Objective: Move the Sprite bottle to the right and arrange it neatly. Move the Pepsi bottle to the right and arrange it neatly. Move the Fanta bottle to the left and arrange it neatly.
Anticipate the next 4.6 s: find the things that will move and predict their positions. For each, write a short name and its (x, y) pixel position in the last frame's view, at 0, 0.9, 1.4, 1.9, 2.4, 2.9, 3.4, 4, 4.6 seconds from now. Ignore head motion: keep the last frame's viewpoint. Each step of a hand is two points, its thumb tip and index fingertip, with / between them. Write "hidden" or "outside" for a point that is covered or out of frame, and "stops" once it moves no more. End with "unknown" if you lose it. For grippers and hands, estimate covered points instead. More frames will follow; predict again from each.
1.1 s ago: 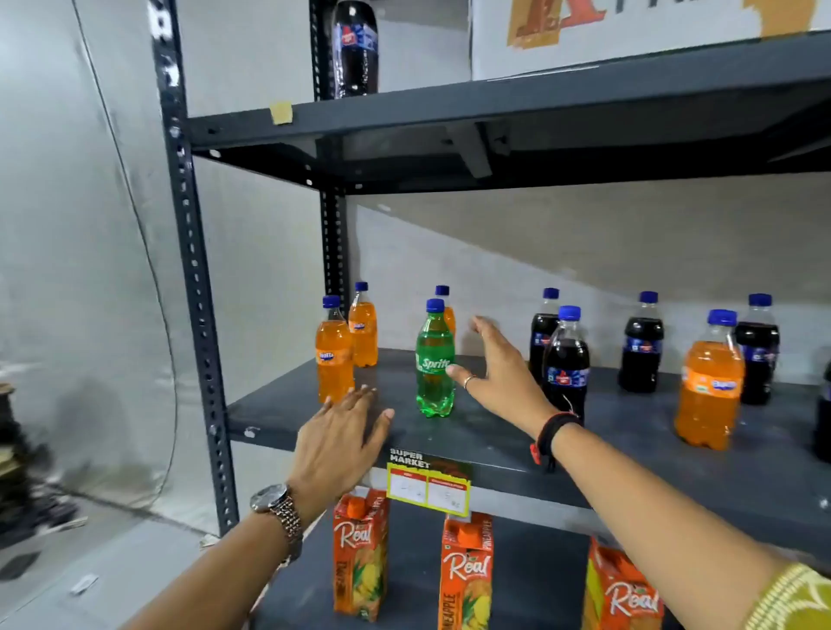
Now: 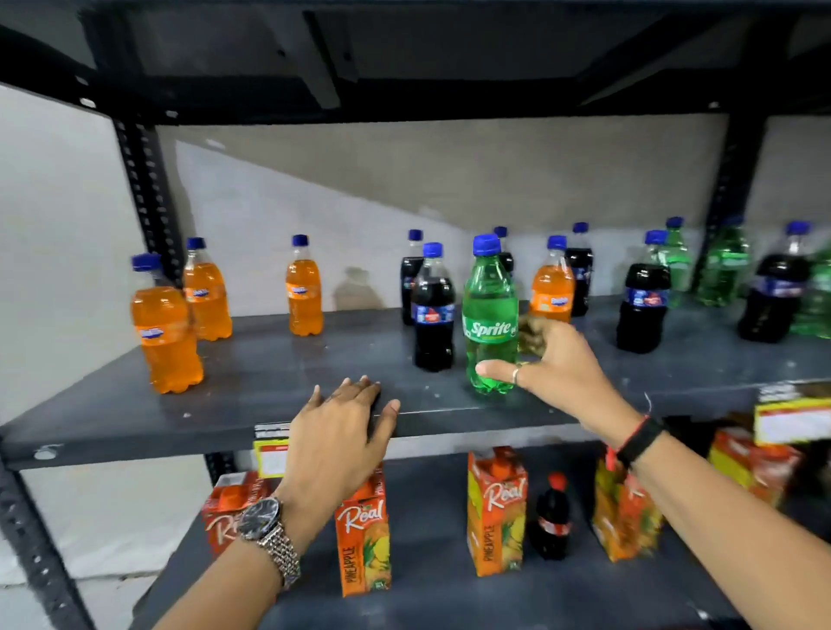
green Sprite bottle: (491, 318) (775, 304) (751, 292) stops
dark cola bottle with blue cap: (776, 287) (776, 287) (776, 287) (785, 287) (695, 316) (606, 303) stops
orange Fanta bottle: (552, 288) (552, 288) (552, 288) (552, 288) (552, 288) (552, 288) (552, 288) (554, 302) (497, 321)
left hand: (401, 406)/(384, 397) (622, 380)/(589, 378) (627, 380)/(591, 377) (626, 383)/(588, 377) (543, 386)/(511, 383) (522, 387)/(498, 385) (521, 390)/(499, 388) (524, 387)/(504, 387) (361, 406)/(353, 395)
right hand: (485, 370)/(498, 332) (751, 338)/(768, 316) (752, 323)/(769, 302) (774, 308)/(791, 298) (685, 345)/(695, 322) (596, 328)/(609, 306) (659, 292)/(665, 273) (551, 254)/(543, 238) (484, 251)/(474, 236)

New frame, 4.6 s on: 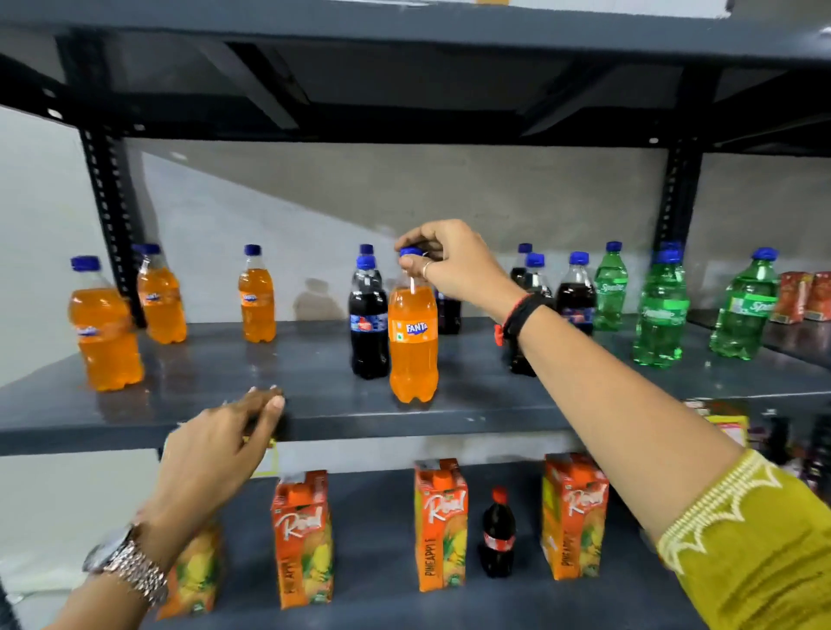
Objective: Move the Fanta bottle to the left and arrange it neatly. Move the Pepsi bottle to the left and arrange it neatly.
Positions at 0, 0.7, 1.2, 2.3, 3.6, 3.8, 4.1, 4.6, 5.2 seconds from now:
dark cola bottle with blue cap: (530, 313) (530, 313) (530, 313) (530, 313) (530, 313) (530, 313) (531, 316) (466, 317) (462, 318)
orange Fanta bottle: (413, 330) (220, 327) (226, 329) (232, 325) (218, 328) stops
left hand: (272, 406)/(273, 397) (99, 426)/(126, 403) (88, 367)/(52, 336) (110, 367)/(114, 347) (316, 329)/(303, 313) (384, 356)/(349, 335) (384, 367)/(363, 347) (386, 362)/(359, 345) (380, 351)/(344, 318)
right hand: (398, 263)/(391, 250) (203, 268)/(199, 255) (184, 384)/(227, 335) (211, 373)/(232, 349) (508, 329)/(527, 306) (511, 341)/(551, 309) (522, 348)/(544, 322) (458, 352)/(478, 328) (461, 347)/(485, 325)

